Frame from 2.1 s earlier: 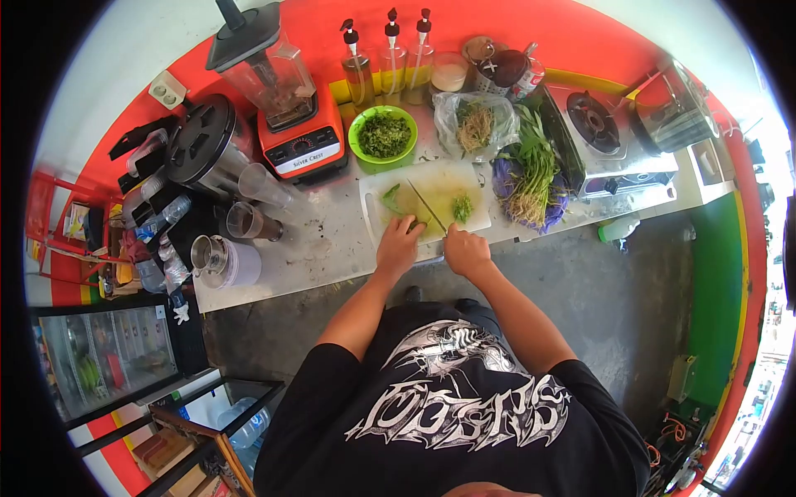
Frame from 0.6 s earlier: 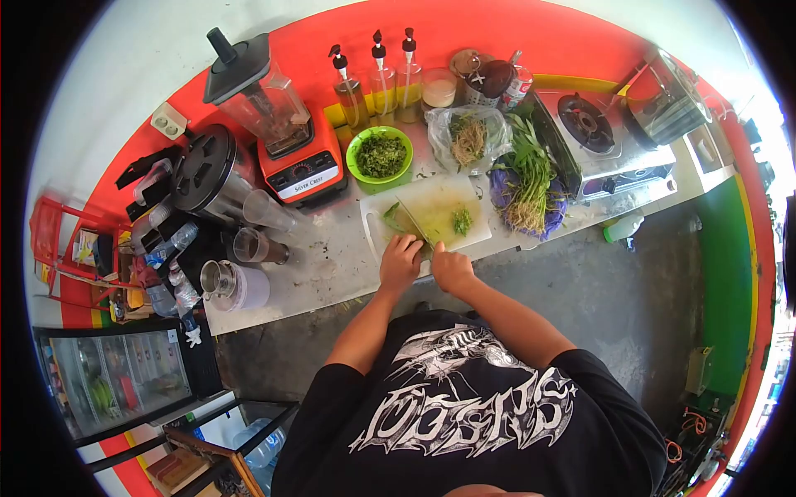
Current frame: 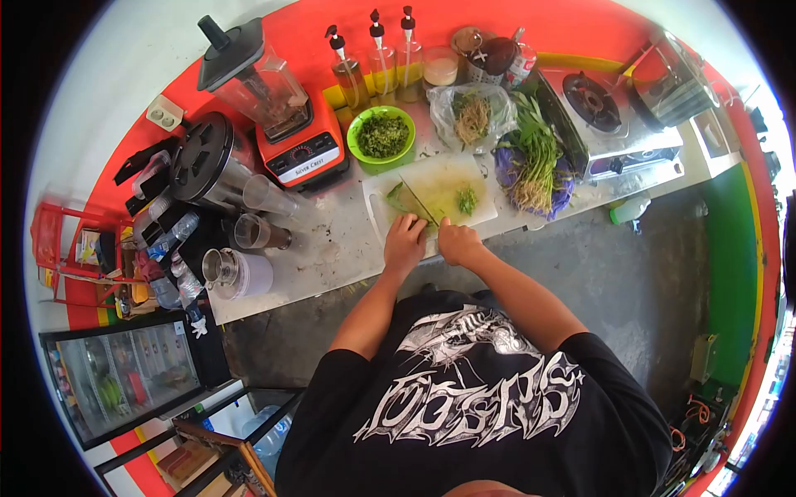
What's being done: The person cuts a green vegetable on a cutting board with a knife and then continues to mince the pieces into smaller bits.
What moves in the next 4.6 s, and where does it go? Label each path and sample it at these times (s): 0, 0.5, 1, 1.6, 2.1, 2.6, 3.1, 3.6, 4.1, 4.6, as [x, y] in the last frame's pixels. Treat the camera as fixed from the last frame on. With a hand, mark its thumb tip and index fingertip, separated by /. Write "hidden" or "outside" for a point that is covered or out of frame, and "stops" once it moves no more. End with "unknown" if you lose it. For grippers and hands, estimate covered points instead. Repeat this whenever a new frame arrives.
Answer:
kitchen knife: [424, 209] [426, 213] [423, 215] [420, 209] [423, 213] [455, 197] [431, 207] stops
right hand: [449, 243]/[451, 227] [450, 252]/[452, 236] [447, 250]/[450, 236] [442, 242]/[446, 227] [442, 247]/[447, 235] [464, 227]/[473, 223] [444, 238]/[455, 233] [451, 247]/[454, 235] stops

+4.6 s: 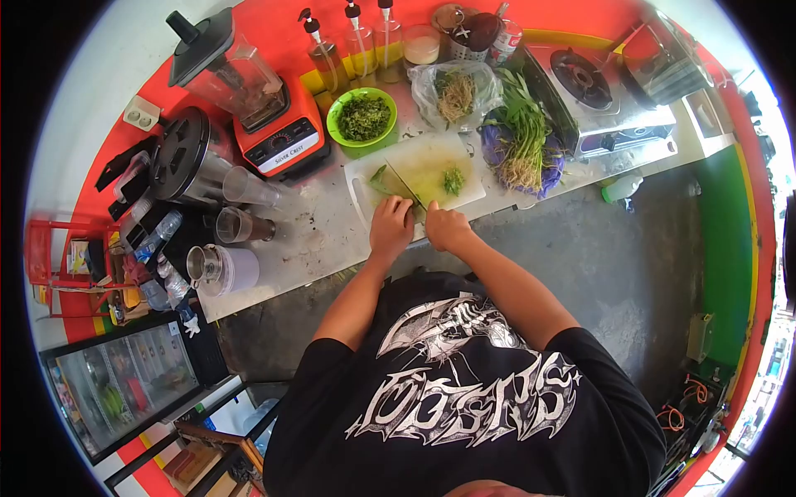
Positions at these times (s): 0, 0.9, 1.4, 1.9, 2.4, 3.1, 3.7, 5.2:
kitchen knife: [410, 193] [407, 191] [405, 195] [403, 195] [403, 188] [442, 172] [428, 187] [417, 189]
left hand: [409, 209]/[410, 201] [409, 208]/[408, 202] [409, 207]/[407, 202] [408, 206]/[406, 201] [408, 208]/[405, 202] [409, 207]/[403, 203] [430, 207]/[428, 207] [420, 205]/[418, 200]
right hand: [437, 230]/[440, 214] [433, 223]/[435, 210] [430, 231]/[432, 214] [424, 229]/[428, 215] [424, 223]/[429, 212] [457, 202]/[462, 195] [445, 216]/[451, 208] [442, 219]/[446, 209]

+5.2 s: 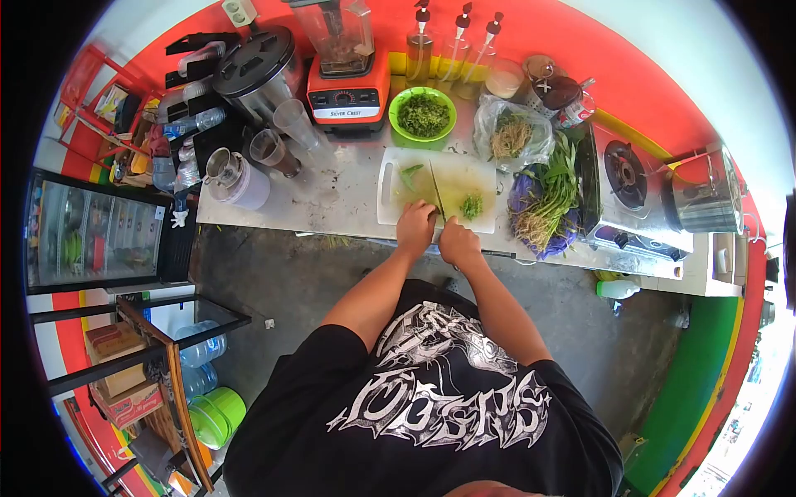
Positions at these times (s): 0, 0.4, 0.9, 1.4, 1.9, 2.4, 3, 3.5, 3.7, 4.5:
kitchen knife: [439, 199] [439, 194] [446, 201] [486, 187] [515, 187] [528, 188] [475, 195] [456, 190] [452, 193] [451, 200]
loose green stem piece: [412, 169] [412, 169] [412, 169] [412, 169] [412, 169] [414, 169] [443, 198] [440, 203] stops
left hand: [435, 213]/[435, 208] [435, 213]/[434, 210] [426, 216]/[426, 213] [403, 194]/[399, 180] [406, 187]/[407, 172] [409, 185]/[411, 178] [441, 201]/[443, 194] [440, 202]/[440, 199] stops
right hand: [448, 234]/[455, 228] [446, 227]/[453, 223] [447, 231]/[458, 229] [477, 215]/[485, 218] [502, 210]/[506, 218] [513, 211]/[515, 218] [471, 218]/[475, 224] [461, 214]/[469, 217] [460, 215]/[467, 219] [454, 226]/[465, 227]

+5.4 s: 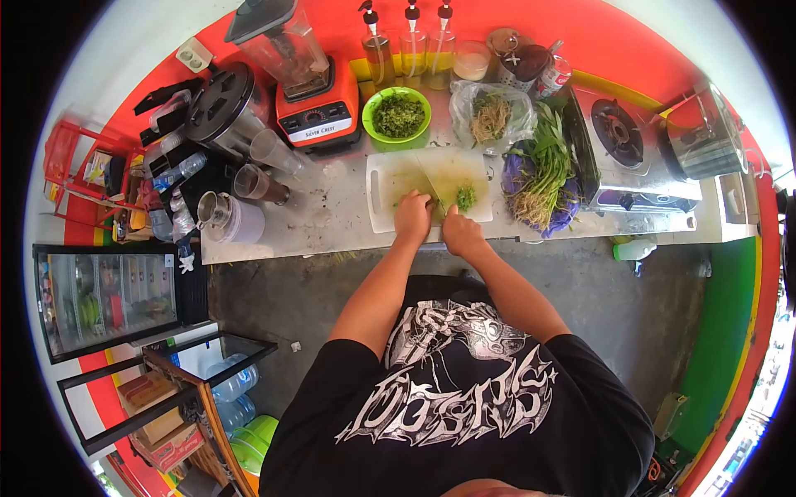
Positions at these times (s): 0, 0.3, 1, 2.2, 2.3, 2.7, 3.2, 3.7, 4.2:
kitchen knife: [437, 198] [434, 194] [432, 190] [429, 192] [429, 194] [427, 194] [425, 192] stops

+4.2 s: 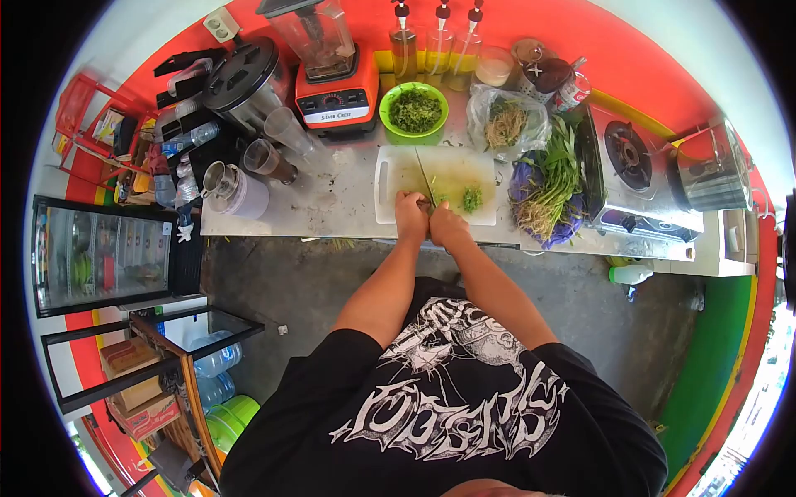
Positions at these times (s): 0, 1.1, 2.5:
kitchen knife: [428, 185] [441, 189] [439, 199]
left hand: [426, 202]/[425, 198] [413, 199]/[410, 187] [430, 209]/[432, 206]
right hand: [435, 223]/[445, 211] [437, 217]/[452, 217] [445, 232]/[458, 233]

